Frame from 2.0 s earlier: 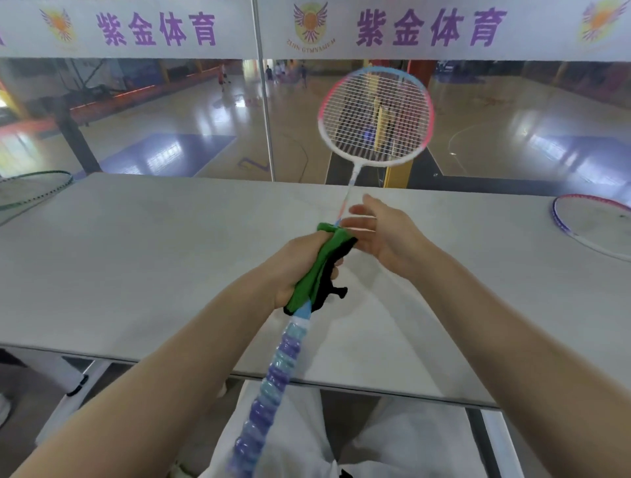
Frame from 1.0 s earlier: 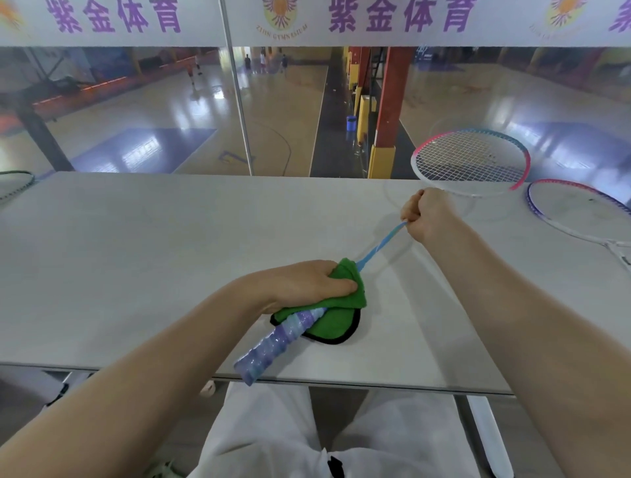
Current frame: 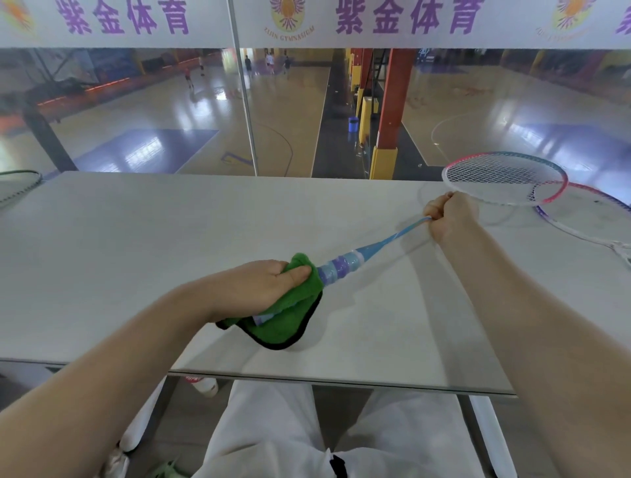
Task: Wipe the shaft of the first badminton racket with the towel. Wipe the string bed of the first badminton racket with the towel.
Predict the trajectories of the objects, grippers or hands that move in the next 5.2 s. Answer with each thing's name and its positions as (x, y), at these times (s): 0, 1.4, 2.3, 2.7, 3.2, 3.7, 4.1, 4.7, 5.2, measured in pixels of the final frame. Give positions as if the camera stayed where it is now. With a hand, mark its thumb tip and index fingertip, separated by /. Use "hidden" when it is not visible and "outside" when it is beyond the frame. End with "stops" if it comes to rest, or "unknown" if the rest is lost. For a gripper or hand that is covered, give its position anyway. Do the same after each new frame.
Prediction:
pink, blue and white badminton racket: (504, 179) (386, 190) (279, 225) (272, 231) (278, 233) (269, 230) (269, 230) (262, 232) (262, 232)
green towel with black trim: (286, 307) (290, 288) (269, 276) (270, 270) (286, 272) (310, 261) (357, 241) (326, 227) (319, 246)
left hand: (312, 264)/(291, 298) (296, 243)/(309, 263) (273, 232)/(285, 250) (274, 226)/(288, 240) (280, 242)/(298, 238) (312, 236)/(307, 230) (263, 256)/(244, 233) (263, 269)/(217, 235) (263, 270)/(218, 237)
right hand: (445, 213)/(450, 199) (400, 235)/(406, 240) (345, 249)/(352, 270) (341, 248)/(354, 253) (351, 250)/(359, 254) (309, 243)/(314, 229) (347, 219)/(340, 207) (322, 228)/(320, 223) (324, 245)/(306, 238)

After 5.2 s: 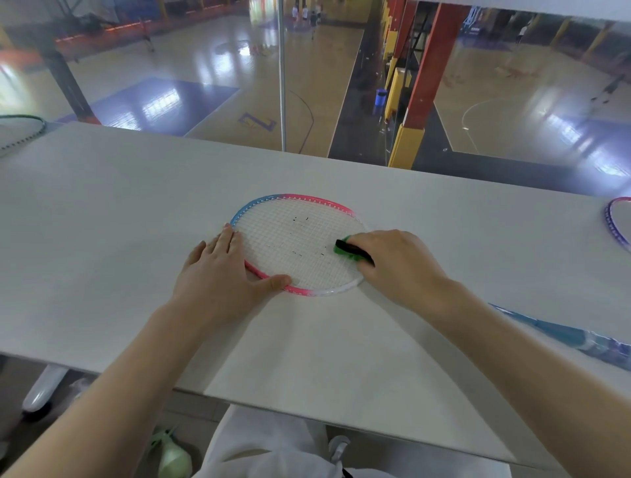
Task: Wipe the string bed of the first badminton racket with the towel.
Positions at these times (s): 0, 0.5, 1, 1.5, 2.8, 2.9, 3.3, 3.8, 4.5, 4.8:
green towel with black trim: (355, 251) (329, 288) (362, 243) (341, 233) (329, 216) (323, 229) (302, 266) (335, 241) (308, 241) (284, 261)
right hand: (362, 251)/(341, 239) (325, 292)/(319, 289) (355, 230)/(358, 226) (353, 233)/(339, 225) (346, 215)/(337, 209) (341, 231)/(327, 220) (302, 272)/(295, 270) (336, 222)/(328, 223) (321, 242)/(305, 234) (286, 266)/(277, 264)

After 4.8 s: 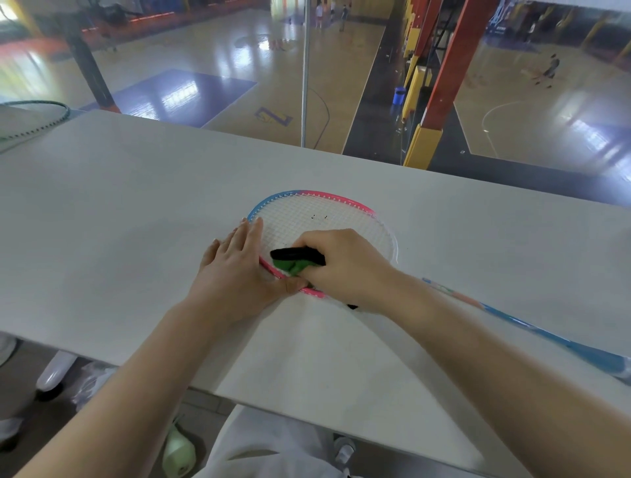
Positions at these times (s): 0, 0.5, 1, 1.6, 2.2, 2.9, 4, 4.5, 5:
green towel with black trim: (300, 261) (321, 250) (335, 198) (291, 262) (342, 222) (289, 235) (286, 216) (299, 252) (312, 193)
left hand: (309, 277)/(256, 213) (304, 277)/(253, 217) (303, 277)/(253, 217) (304, 278)/(253, 216) (302, 276)/(252, 218) (305, 275)/(251, 216) (305, 275)/(248, 215) (305, 274)/(250, 212) (304, 276)/(242, 218)
right hand: (302, 266)/(292, 263) (325, 234)/(320, 233) (348, 199)/(341, 190) (289, 257)/(282, 252) (346, 201)/(340, 199) (291, 235)/(284, 234) (306, 216)/(294, 210) (286, 234)/(285, 230) (324, 192)/(319, 183)

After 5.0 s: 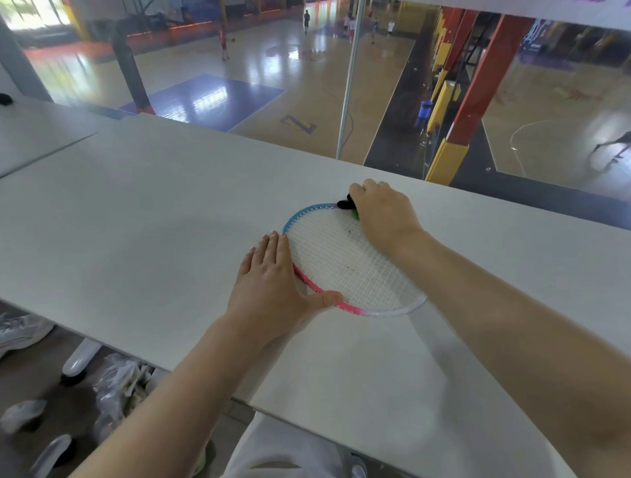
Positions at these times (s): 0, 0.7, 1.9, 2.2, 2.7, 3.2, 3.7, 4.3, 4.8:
green towel with black trim: (350, 207) (308, 267) (290, 240) (302, 249) (319, 200) (312, 248) (323, 192) (304, 250) (324, 273)
right hand: (362, 207)/(357, 198) (297, 246)/(294, 247) (294, 235)/(287, 227) (291, 239)/(292, 235) (329, 200)/(331, 200) (290, 235)/(302, 233) (333, 192)/(335, 188) (294, 231)/(297, 233) (309, 260)/(323, 261)

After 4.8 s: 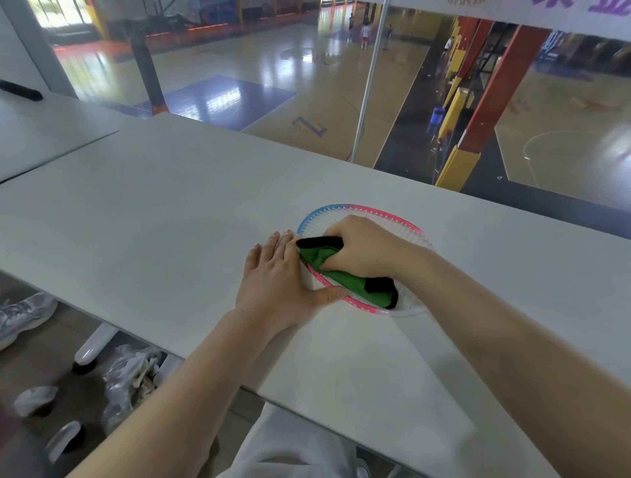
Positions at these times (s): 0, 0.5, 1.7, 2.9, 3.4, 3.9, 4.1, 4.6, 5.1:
green towel with black trim: (339, 274) (390, 303) (360, 280) (338, 255) (425, 300) (317, 242) (317, 241) (412, 292) (389, 277)
right hand: (324, 260)/(338, 262) (365, 291)/(378, 295) (355, 271)/(340, 263) (341, 248)/(331, 248) (420, 297)/(413, 294) (317, 234)/(313, 233) (323, 236)/(315, 234) (408, 282)/(404, 285) (376, 266)/(379, 266)

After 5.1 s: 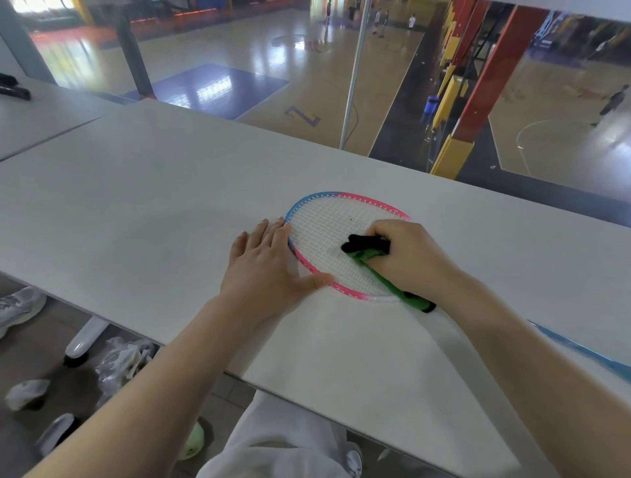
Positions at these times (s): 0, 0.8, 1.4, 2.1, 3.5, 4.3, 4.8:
green towel with black trim: (375, 262) (378, 261) (410, 278) (301, 212) (320, 223) (435, 281) (354, 239)
left hand: (335, 274)/(286, 219) (335, 274)/(286, 219) (333, 273)/(291, 219) (334, 274)/(301, 218) stops
right hand: (363, 252)/(365, 251) (373, 251)/(372, 253) (389, 261)/(399, 262) (303, 207)/(296, 199) (318, 213)/(316, 208) (430, 269)/(422, 264) (348, 224)/(345, 221)

